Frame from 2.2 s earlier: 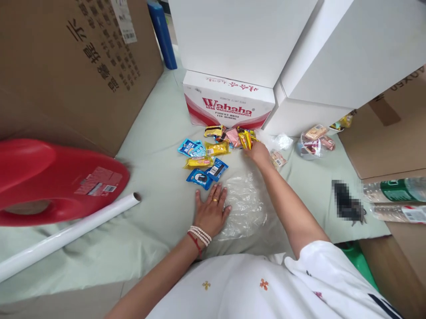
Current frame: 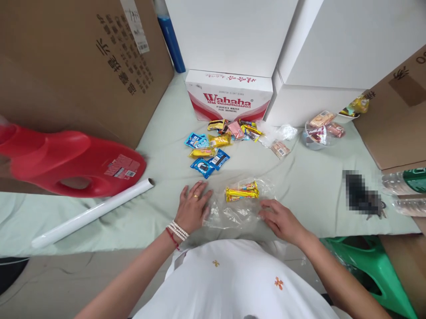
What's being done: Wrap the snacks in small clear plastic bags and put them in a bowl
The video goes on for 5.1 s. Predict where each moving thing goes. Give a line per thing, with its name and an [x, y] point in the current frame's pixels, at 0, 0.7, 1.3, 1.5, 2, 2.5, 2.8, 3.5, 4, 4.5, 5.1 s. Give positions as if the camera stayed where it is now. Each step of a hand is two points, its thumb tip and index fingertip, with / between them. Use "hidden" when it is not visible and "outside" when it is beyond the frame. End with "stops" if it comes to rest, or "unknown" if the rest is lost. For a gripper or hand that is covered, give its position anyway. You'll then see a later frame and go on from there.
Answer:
clear plastic bag: [238, 204] [240, 193] [244, 186] [246, 185] [228, 184] [246, 189] [252, 191] [248, 188] [245, 182] [247, 183] [344, 147]
yellow snack bars: [242, 191] [241, 191] [243, 189] [243, 189] [234, 184] [246, 190] [250, 188] [248, 186] [246, 181] [247, 183] [343, 147]
left hand: [206, 204]/[213, 193] [224, 205]/[230, 197] [220, 182]/[211, 170] [225, 181]/[213, 164] [217, 182]/[219, 177] [237, 183]/[242, 181] [242, 181]/[241, 182] [249, 189]/[242, 179] [246, 196]/[245, 182] [236, 185]/[231, 179] [234, 197]/[233, 194]
right hand: [266, 217]/[257, 217] [260, 184]/[257, 187] [255, 165]/[258, 162] [244, 172]/[245, 166] [246, 192]/[232, 190] [254, 185]/[248, 179] [264, 188]/[263, 189] [261, 190]/[254, 186] [252, 187]/[246, 183] [250, 189]/[251, 181] [342, 149]/[347, 142]

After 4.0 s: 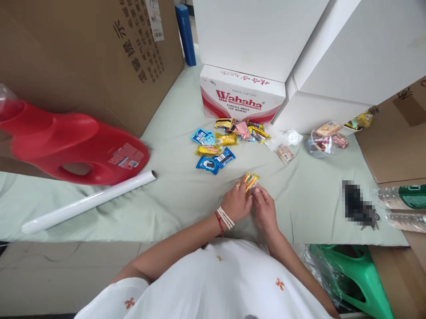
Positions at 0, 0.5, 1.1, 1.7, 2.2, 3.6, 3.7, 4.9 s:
clear plastic bag: [250, 183] [252, 184] [347, 158] [335, 140] stops
yellow snack bars: [250, 183] [252, 184] [346, 158] [335, 140] stops
clear plastic bag: hidden hidden hidden [292, 138] [290, 136] [247, 183] [245, 185] [251, 193]
left hand: [249, 197]/[249, 183] [241, 185]/[235, 179] [238, 197]/[236, 194] [223, 208]/[225, 206] [211, 209]/[213, 209] [236, 202]/[234, 201] [230, 203]/[230, 195] [236, 180]/[232, 185]
right hand: [257, 189]/[250, 184] [255, 190]/[255, 183] [346, 160]/[351, 153] [330, 148]/[338, 143] [297, 136]/[295, 137] [253, 193]/[253, 194] [252, 192]/[251, 196] [274, 209]/[270, 212]

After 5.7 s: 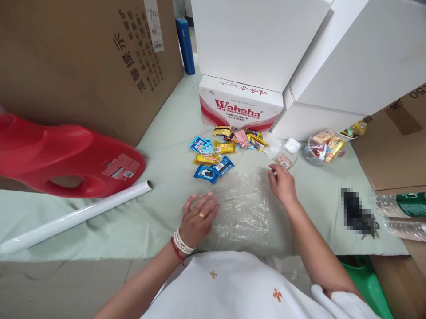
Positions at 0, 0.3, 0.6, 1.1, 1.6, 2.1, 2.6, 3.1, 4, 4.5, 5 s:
clear plastic bag: [241, 209] [238, 207] [238, 206] [238, 205] [239, 208] [240, 209] [234, 204] [234, 203] [230, 208] [232, 210] [235, 203]
yellow and dark snack packets: [256, 139] [256, 139] [254, 139] [256, 141] [276, 132] [230, 206] [237, 206] [235, 205] [236, 203] [248, 197] [222, 213]
left hand: [210, 210]/[221, 206] [212, 209]/[217, 194] [211, 209]/[216, 196] [211, 209]/[215, 196] [215, 216]/[217, 200] [210, 214]/[210, 196] [202, 233]/[206, 234] [205, 237]/[209, 232] [205, 240]/[208, 208] [203, 240]/[204, 207] [202, 240]/[204, 209]
right hand: [268, 172]/[266, 167] [264, 141]/[261, 134] [255, 136]/[257, 134] [254, 149]/[256, 140] [272, 145]/[274, 141] [237, 216]/[231, 200] [261, 239]/[257, 240] [241, 213]/[239, 197] [241, 213]/[240, 207] [252, 205]/[251, 202] [226, 224]/[221, 201]

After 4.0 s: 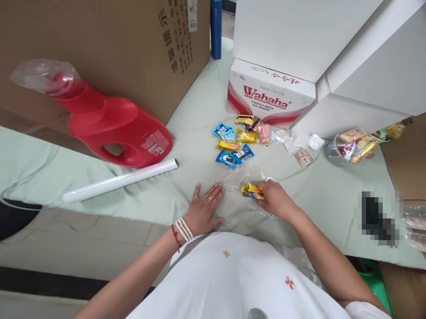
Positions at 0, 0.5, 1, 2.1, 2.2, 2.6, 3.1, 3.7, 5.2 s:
clear plastic bag: [243, 195] [246, 197] [250, 191] [243, 191] [245, 192] [240, 191] [245, 194] [239, 194] [253, 199]
yellow and dark snack packets: [252, 191] [265, 186] [238, 197] [242, 194] [242, 194] [241, 191] [243, 192] [243, 191] [247, 194]
left hand: [221, 219]/[225, 191] [219, 219]/[222, 190] [218, 219]/[222, 191] [217, 186]/[212, 170] [219, 186]/[210, 166] [213, 183]/[218, 181] [228, 188]/[231, 169] [220, 191]/[218, 194] [243, 200]/[247, 199]
right hand: [257, 200]/[256, 194] [269, 194]/[269, 191] [243, 208]/[239, 186] [247, 174]/[251, 157] [246, 175]/[247, 163] [246, 207]/[229, 200] [244, 207]/[230, 200] [245, 207]/[232, 203] [257, 215]/[256, 219]

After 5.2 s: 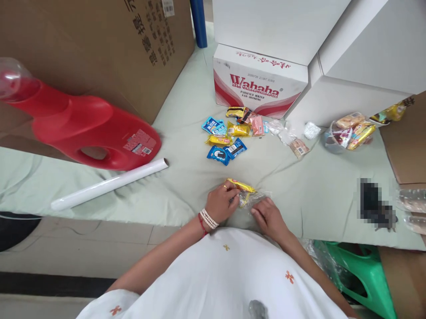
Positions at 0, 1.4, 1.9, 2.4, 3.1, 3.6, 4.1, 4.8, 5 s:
clear plastic bag: [248, 194] [263, 185] [312, 171] [362, 125] [409, 130] stops
yellow and dark snack packets: [242, 190] [261, 185] [311, 172] [362, 126] [409, 130] stops
clear bowl of snacks: [345, 135] [345, 135] [345, 135] [345, 135] [347, 130] [384, 142] [383, 129] [382, 132] [382, 132]
clear plastic bag: hidden [312, 129] [312, 129] [312, 129] [312, 129] [312, 129] [312, 129] [309, 130] [320, 133]
stack of folded plastic bags: [311, 130] [311, 130] [311, 130] [311, 130] [311, 130] [311, 130] [311, 130] [309, 130] [320, 133]
left hand: [238, 196]/[242, 194] [260, 187]/[249, 178] [246, 184]/[240, 180] [218, 196]/[216, 191] [218, 197]/[217, 193] [219, 197]/[218, 194] [219, 197]/[218, 194] [218, 204]/[219, 202] [207, 211]/[209, 208]
right hand: [253, 210]/[252, 213] [267, 188]/[264, 182] [308, 183]/[315, 175] [359, 133]/[366, 128] [335, 135]/[328, 134] [372, 154]/[366, 157] [372, 144]/[368, 144] [310, 136]/[309, 135] [315, 133]/[316, 140]

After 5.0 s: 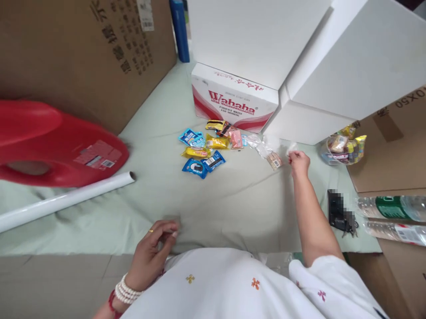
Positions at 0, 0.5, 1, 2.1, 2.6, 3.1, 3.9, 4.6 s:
clear plastic bag: [292, 149] [231, 198] [214, 198] [225, 203] [226, 202] [230, 209] [223, 208] [222, 195]
stack of folded plastic bags: [292, 149] [236, 202] [262, 181] [257, 167] stops
left hand: [176, 232]/[179, 229] [230, 206]/[229, 205] [207, 203]/[212, 201] [219, 207]/[218, 204] [212, 188]/[210, 192] [224, 213]/[223, 206] [211, 206]/[212, 198] [222, 202]/[215, 205]
right hand: [288, 149]/[289, 154] [239, 205]/[239, 205] [260, 183]/[263, 183] [236, 195]/[234, 194] [251, 191]/[251, 190] [254, 191]/[254, 190] [250, 198]/[249, 201] [244, 193]/[241, 198]

